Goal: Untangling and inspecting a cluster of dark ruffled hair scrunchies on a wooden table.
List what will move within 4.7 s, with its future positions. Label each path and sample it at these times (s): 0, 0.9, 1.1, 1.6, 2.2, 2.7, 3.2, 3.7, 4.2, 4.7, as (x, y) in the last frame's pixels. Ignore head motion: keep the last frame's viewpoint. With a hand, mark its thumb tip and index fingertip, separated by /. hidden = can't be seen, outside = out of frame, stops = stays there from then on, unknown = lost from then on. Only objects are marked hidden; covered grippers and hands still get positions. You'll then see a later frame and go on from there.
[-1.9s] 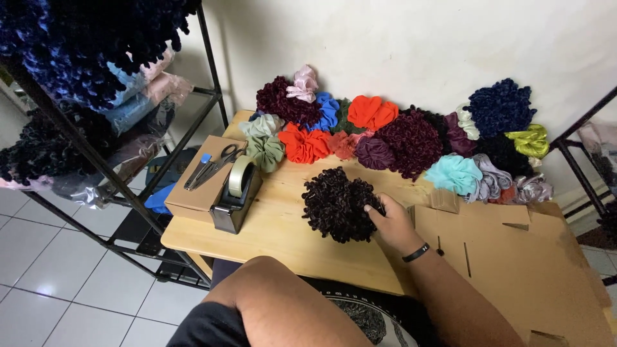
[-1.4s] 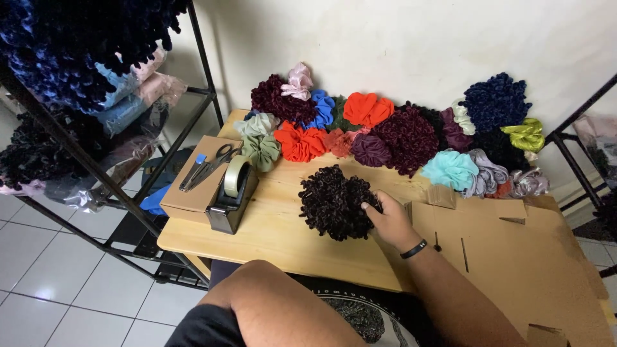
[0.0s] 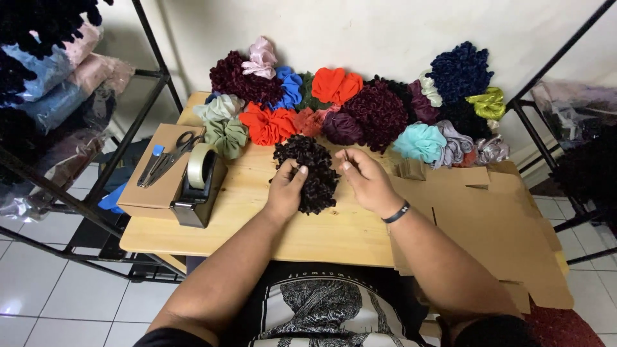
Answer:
left hand: (302, 167)/(303, 172) (314, 199)/(321, 167) (312, 194)/(322, 165) (316, 182)/(317, 168) (319, 196)/(319, 172) (317, 194)/(328, 173) (319, 186)/(317, 174) (320, 197)/(321, 172) (320, 201)/(327, 187) (326, 202)/(321, 173)
right hand: (348, 164)/(339, 156) (338, 177)/(328, 165) (342, 172)/(336, 160) (335, 182)/(325, 173) (337, 176)/(339, 173) (339, 177)/(334, 183) (334, 183)/(334, 180) (323, 198)/(322, 180) (342, 176)/(340, 167) (333, 184)/(332, 178)

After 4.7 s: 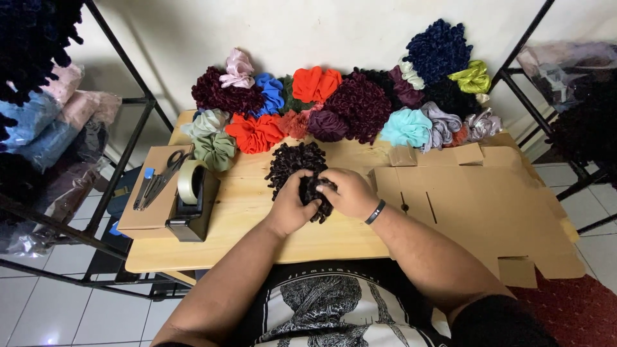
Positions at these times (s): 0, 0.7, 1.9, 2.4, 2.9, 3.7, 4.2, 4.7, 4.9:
left hand: (319, 201)/(311, 173) (314, 194)/(314, 170) (319, 200)/(327, 191) (309, 197)/(311, 162) (311, 199)/(315, 172) (308, 189)/(306, 171) (311, 192)/(309, 160) (316, 196)/(312, 173) (315, 195)/(309, 189)
right hand: (323, 183)/(320, 177) (324, 179)/(327, 166) (328, 174)/(327, 167) (325, 178)/(318, 183) (327, 177)/(327, 169) (323, 182)/(319, 190) (327, 193)/(325, 171) (332, 173)/(330, 170) (331, 171)/(332, 168)

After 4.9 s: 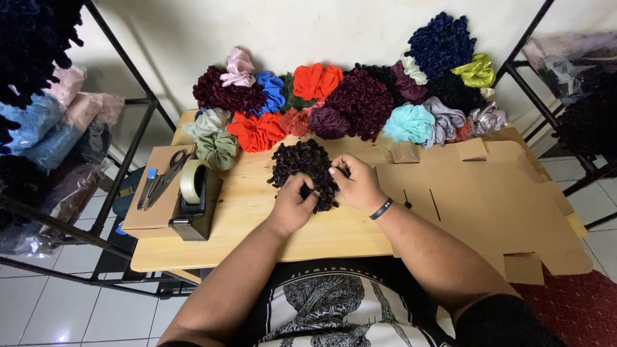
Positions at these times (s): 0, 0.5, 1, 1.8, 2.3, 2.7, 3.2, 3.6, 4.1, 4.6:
left hand: (316, 193)/(311, 187) (320, 192)/(308, 175) (299, 177)/(308, 167) (310, 191)/(300, 164) (313, 190)/(315, 167) (305, 179)/(306, 193) (313, 195)/(304, 164) (313, 199)/(303, 157) (313, 200)/(319, 173) (313, 200)/(317, 168)
right hand: (332, 168)/(333, 166) (330, 173)/(328, 163) (318, 199)/(309, 186) (329, 174)/(320, 163) (328, 185)/(318, 171) (330, 169)/(318, 161) (331, 173)/(320, 167) (326, 174)/(317, 167) (330, 173)/(325, 165) (335, 167)/(326, 159)

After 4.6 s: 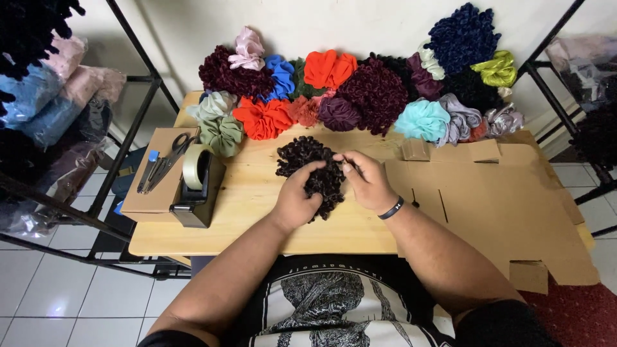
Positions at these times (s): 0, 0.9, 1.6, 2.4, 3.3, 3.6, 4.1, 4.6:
left hand: (319, 194)/(325, 161) (319, 195)/(322, 170) (325, 203)/(324, 166) (334, 205)/(324, 166) (314, 183)/(326, 164) (317, 189)/(325, 176) (332, 188)/(322, 185) (326, 186)/(324, 181)
right hand: (344, 162)/(336, 153) (347, 159)/(338, 166) (345, 160)/(334, 159) (337, 169)/(335, 164) (348, 160)/(339, 155) (344, 162)/(335, 171) (344, 165)/(336, 167) (347, 160)/(335, 156)

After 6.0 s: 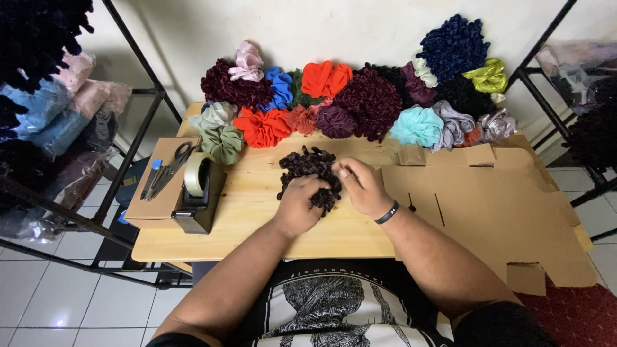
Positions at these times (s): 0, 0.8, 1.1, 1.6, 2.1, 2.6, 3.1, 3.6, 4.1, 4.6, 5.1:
dark brown ruffled scrunchie: (310, 179) (296, 171) (305, 177) (305, 175) (305, 177) (305, 176) (307, 178) (315, 184) (299, 172) (309, 174) (304, 170)
left hand: (319, 198)/(329, 186) (311, 183)/(312, 169) (327, 194)/(313, 195) (317, 196)/(325, 169) (327, 194)/(312, 198) (326, 194)/(317, 167) (328, 190)/(317, 195) (328, 207)/(329, 192) (311, 182)/(313, 161) (313, 190)/(312, 170) (308, 169)/(316, 174)
right hand: (343, 166)/(332, 165) (348, 166)/(337, 158) (337, 172)/(327, 172) (336, 172)/(321, 172) (335, 171)/(327, 169) (330, 181)/(320, 183) (340, 165)/(325, 165) (334, 174)/(329, 168) (337, 175)/(325, 168) (341, 168)/(330, 166) (342, 163)/(331, 155)

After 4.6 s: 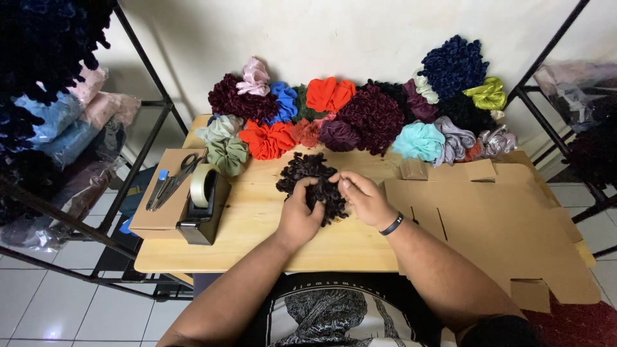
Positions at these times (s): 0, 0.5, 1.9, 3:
left hand: (317, 203)/(316, 183) (312, 183)/(320, 187) (315, 190)/(315, 205) (333, 210)/(316, 188)

